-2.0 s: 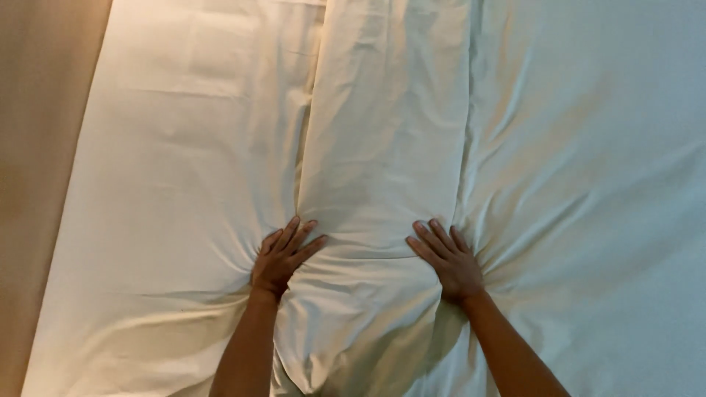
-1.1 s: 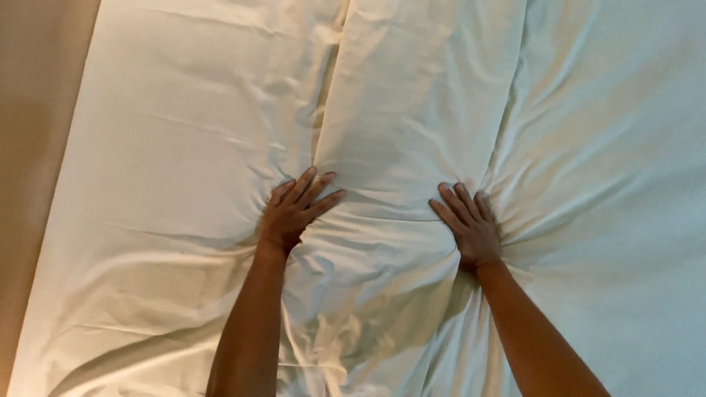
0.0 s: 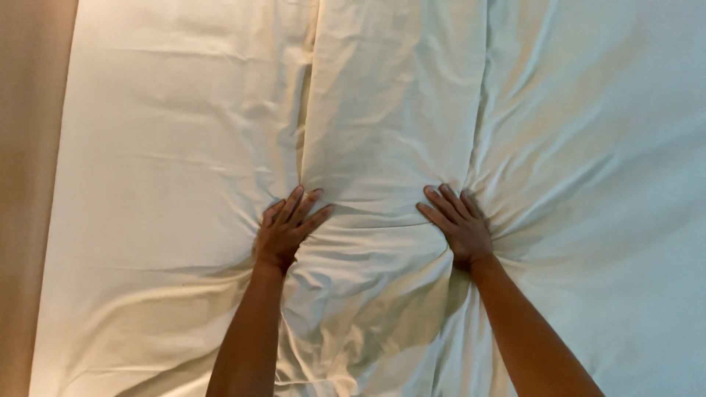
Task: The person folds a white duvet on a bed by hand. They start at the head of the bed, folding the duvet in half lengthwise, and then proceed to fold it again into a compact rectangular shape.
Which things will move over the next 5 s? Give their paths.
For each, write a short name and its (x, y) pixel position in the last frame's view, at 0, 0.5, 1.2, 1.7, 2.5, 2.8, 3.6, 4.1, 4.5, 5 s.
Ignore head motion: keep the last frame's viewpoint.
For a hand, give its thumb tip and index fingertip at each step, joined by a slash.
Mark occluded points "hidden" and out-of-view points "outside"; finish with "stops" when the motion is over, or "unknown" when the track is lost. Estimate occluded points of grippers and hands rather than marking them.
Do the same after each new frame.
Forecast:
white duvet: (491, 182) (482, 193) (494, 218) (478, 234) (474, 245) (470, 250) (470, 280) (472, 294) (472, 293) (455, 293)
left hand: (305, 221)/(330, 205) (308, 226)/(333, 209) (301, 231)/(333, 206) (290, 272)/(319, 253) (277, 325)/(305, 301) (276, 317)/(302, 294) (295, 357)/(313, 333) (289, 357)/(299, 335) (271, 375)/(268, 348) outside/(266, 396)
right hand: (433, 233)/(420, 203) (435, 238)/(424, 209) (446, 261)/(404, 236) (422, 300)/(380, 280) (434, 325)/(387, 292) (417, 318)/(381, 293) (410, 362)/(372, 333) (411, 369)/(384, 342) (408, 380)/(376, 364) outside/(375, 366)

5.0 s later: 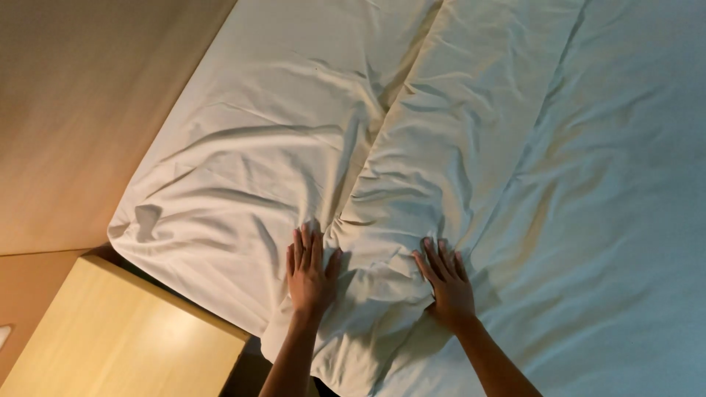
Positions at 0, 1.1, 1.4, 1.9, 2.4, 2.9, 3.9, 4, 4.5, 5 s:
white duvet: (518, 198) (506, 217) (486, 223) (479, 236) (495, 251) (483, 272) (452, 278) (442, 275) (408, 263) (422, 258)
left hand: (336, 252)/(318, 231) (310, 301)/(285, 286) (305, 303)/(280, 290) (298, 307)/(283, 292) (299, 336)/(291, 317) outside/(333, 382) (289, 376)/(264, 364) (274, 363)/(251, 350) (253, 337)/(254, 343) (307, 330)/(288, 308)
right hand: (426, 305)/(415, 248) (410, 317)/(384, 285) (406, 322)/(378, 285) (401, 334)/(377, 285) (407, 355)/(384, 319) (385, 362)/(356, 334) (350, 363)/(333, 325) (333, 346)/(314, 317) (295, 300)/(278, 277) (315, 304)/(301, 276)

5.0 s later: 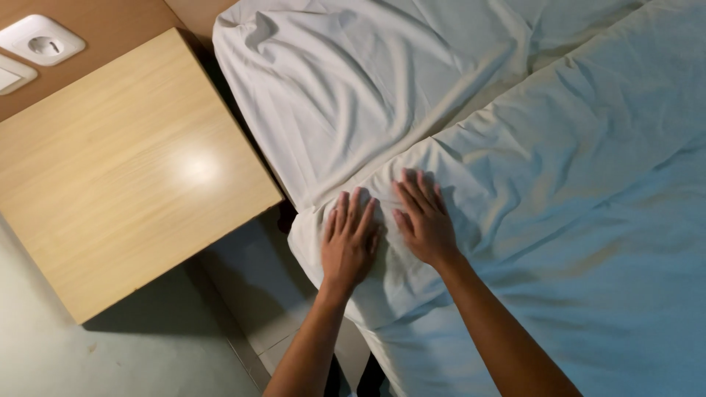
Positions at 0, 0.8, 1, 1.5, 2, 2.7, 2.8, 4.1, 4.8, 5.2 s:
white duvet: (541, 226) (571, 213) (578, 199) (584, 191) (567, 208) (575, 234) (575, 240) (613, 311) (610, 301) (599, 305)
left hand: (378, 230)/(373, 201) (384, 211)/(372, 180) (383, 207)/(372, 176) (381, 205)/(369, 175) (380, 212)/(370, 182) (383, 217)/(374, 189) (381, 217)/(371, 188) (418, 289)/(388, 268) (377, 289)/(385, 270) (399, 314)/(393, 288)
right hand: (395, 213)/(396, 182) (443, 200)/(456, 171) (445, 193)/(458, 164) (444, 194)/(457, 164) (444, 199)/(456, 171) (436, 209)/(441, 181) (430, 218)/(434, 186) (446, 266)/(422, 242) (443, 290)/(412, 266) (439, 295)/(404, 267)

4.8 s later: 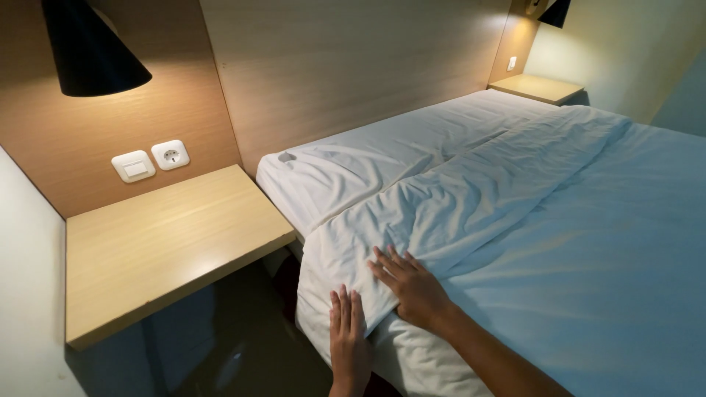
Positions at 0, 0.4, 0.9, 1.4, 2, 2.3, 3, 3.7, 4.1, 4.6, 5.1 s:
white duvet: (529, 243) (516, 238) (510, 236) (517, 235) (516, 237) (512, 225) (495, 186) (519, 195) (514, 182) (525, 188) (529, 183)
left hand: (352, 332)/(353, 291) (375, 341)/(359, 294) (370, 255)/(355, 235) (370, 264)/(355, 239) (366, 270)/(354, 246) (372, 254)/(353, 244) (373, 207)/(369, 187) (374, 215)/(370, 197) (425, 180)/(424, 167) stops
right hand: (407, 294)/(370, 261) (405, 300)/(365, 268) (442, 270)/(418, 232) (437, 279)/(406, 246) (417, 279)/(414, 237) (415, 249)/(430, 226) (411, 228)/(430, 208) (413, 222)/(431, 205) (439, 197)/(453, 184) (457, 192)/(472, 184) (458, 190)/(472, 182)

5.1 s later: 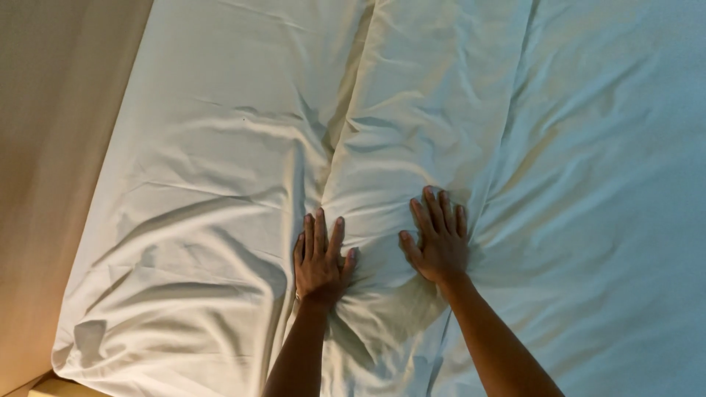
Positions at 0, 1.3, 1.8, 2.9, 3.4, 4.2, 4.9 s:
white duvet: (507, 193) (513, 198) (526, 205) (524, 238) (511, 245) (509, 258) (512, 274)
left hand: (351, 250)/(339, 216) (318, 214)/(363, 187) (324, 209)/(363, 188) (326, 259)/(356, 245) (320, 265)/(345, 247) (317, 293)/(346, 275) (311, 352)/(341, 314)
right hand: (405, 233)/(416, 199) (463, 231)/(432, 202) (474, 239)/(447, 202) (472, 300)/(430, 252) (466, 294)/(435, 262) (465, 319)/(421, 304) (443, 358)/(401, 347)

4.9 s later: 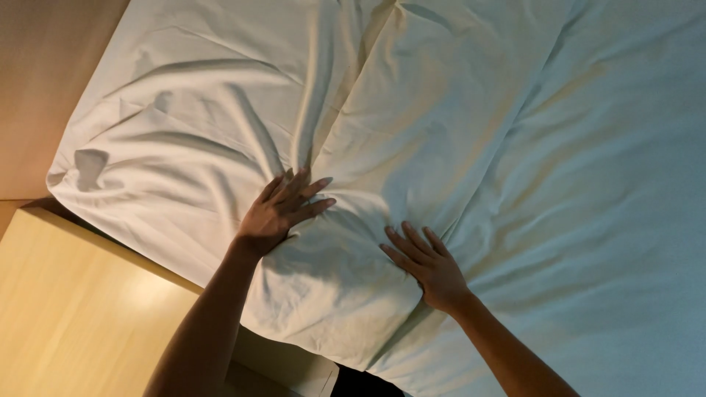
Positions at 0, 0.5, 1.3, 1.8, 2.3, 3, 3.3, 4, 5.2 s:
white duvet: (507, 187) (501, 198) (476, 200) (464, 220) (437, 240) (348, 249) (342, 250) (374, 237) (415, 180)
left hand: (295, 234)/(332, 199) (273, 239)/(278, 215) (281, 282)/(261, 269) (384, 360)/(338, 348) (369, 386)/(322, 361) (229, 319)/(225, 315) (227, 326)/(214, 320) (234, 297)/(215, 288) (278, 258)/(251, 235)
right hand: (419, 263)/(382, 243) (404, 280)/(391, 241) (418, 292)/(397, 243) (382, 326)/(345, 316) (373, 381)/(335, 334) (250, 307)/(233, 295) (242, 299)/(233, 297) (296, 255)/(284, 222) (301, 239)/(289, 203)

